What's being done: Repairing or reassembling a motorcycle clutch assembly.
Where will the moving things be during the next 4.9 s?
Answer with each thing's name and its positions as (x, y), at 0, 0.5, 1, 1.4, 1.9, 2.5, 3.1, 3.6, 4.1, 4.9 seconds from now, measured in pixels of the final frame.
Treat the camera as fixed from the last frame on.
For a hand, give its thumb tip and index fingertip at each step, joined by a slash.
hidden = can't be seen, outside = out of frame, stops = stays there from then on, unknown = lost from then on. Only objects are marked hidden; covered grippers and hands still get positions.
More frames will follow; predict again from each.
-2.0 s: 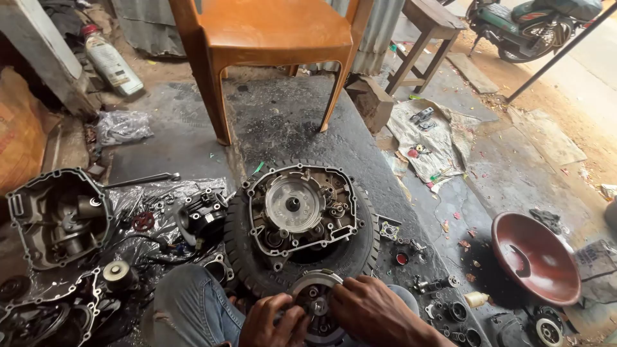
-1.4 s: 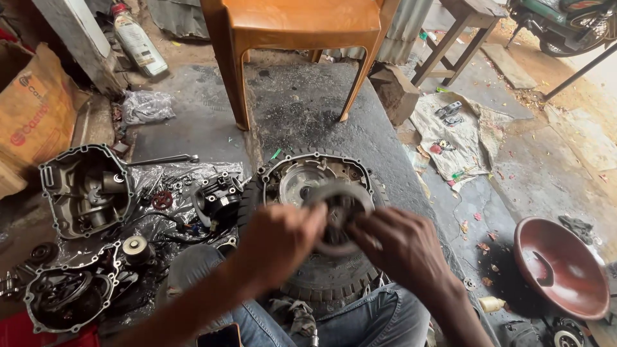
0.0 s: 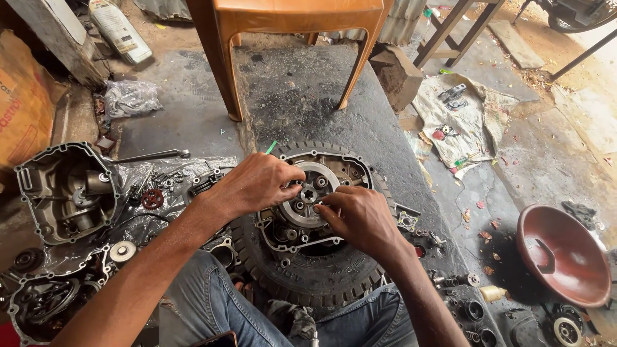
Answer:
right hand: (320, 209)/(326, 208) (320, 208)/(326, 203) (320, 208)/(325, 203) (317, 209)/(327, 210) (322, 206)/(325, 200) (329, 218)/(323, 191) (318, 230)/(326, 196) (322, 227)/(327, 193) (321, 204)/(324, 197) (320, 195)/(323, 188)

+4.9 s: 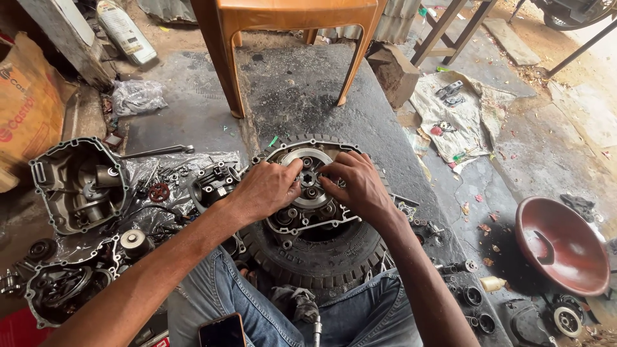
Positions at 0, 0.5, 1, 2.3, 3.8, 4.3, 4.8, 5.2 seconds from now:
left hand: (300, 186)/(292, 177) (300, 187)/(292, 174) (293, 174)/(303, 151) (305, 197)/(297, 189) (300, 194)/(292, 184) (298, 196)/(288, 185) (299, 195)/(287, 185) (293, 202)/(280, 193)

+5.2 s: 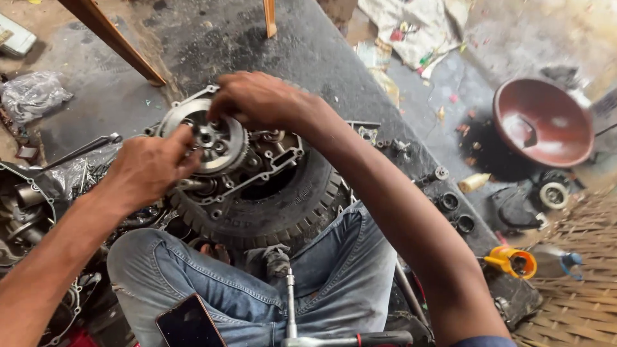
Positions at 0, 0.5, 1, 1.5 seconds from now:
round metal clutch hub and plate assembly: (203, 136) (202, 138) (201, 136) (209, 122)
right hand: (220, 121)/(212, 117) (246, 86)/(232, 67) (259, 104)/(249, 87) (250, 139)/(234, 86)

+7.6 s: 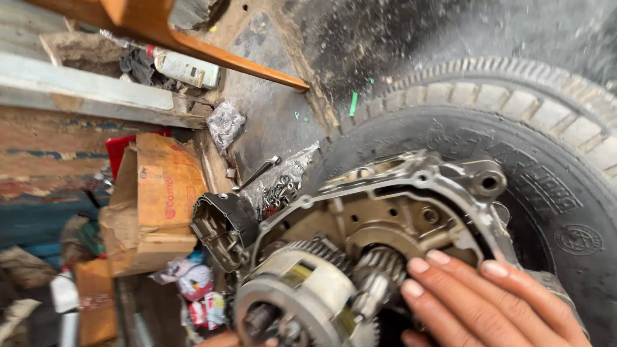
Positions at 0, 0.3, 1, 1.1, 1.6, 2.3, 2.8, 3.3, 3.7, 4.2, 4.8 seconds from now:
right hand: (412, 326)/(411, 285) outside/(393, 340) outside outside outside outside outside outside outside outside outside

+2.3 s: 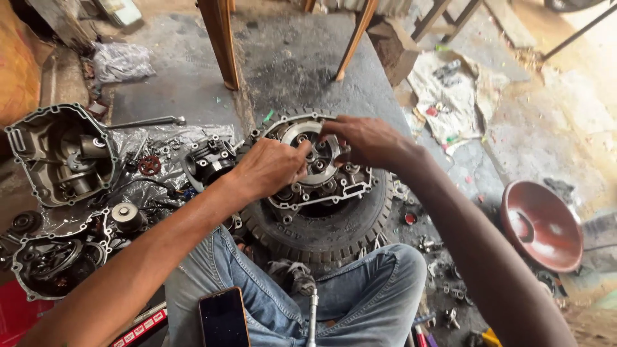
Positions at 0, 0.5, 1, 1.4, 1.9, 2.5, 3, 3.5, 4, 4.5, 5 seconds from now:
left hand: (302, 169)/(297, 156) (301, 165)/(293, 154) (308, 162)/(299, 150) (306, 162)/(299, 150) (304, 163)/(298, 151) (300, 167)/(296, 155) (306, 167)/(294, 158) (304, 167)/(296, 158) (303, 163)/(291, 149) (300, 155)/(293, 153) (301, 158)/(294, 152)
right hand: (333, 169)/(319, 141) (335, 181)/(323, 138) (319, 191)/(334, 138) (318, 190)/(332, 138) (332, 169)/(333, 135) (329, 165)/(342, 137) (327, 157)/(330, 128) (323, 163)/(335, 138) (327, 168)/(342, 129) (318, 187)/(340, 145) (345, 175)/(346, 149)

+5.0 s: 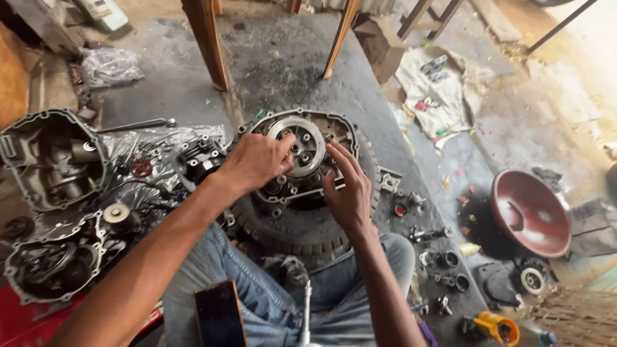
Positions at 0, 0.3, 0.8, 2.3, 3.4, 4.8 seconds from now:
left hand: (289, 158)/(283, 152) (287, 156)/(281, 155) (288, 157)/(281, 153) (290, 158)/(282, 155) (288, 163)/(286, 150) (291, 173)/(284, 158)
right hand: (331, 172)/(331, 147) (298, 188)/(320, 173) (292, 182)/(316, 176) (322, 170)/(328, 152) (315, 185)/(282, 123) (316, 172)/(304, 134)

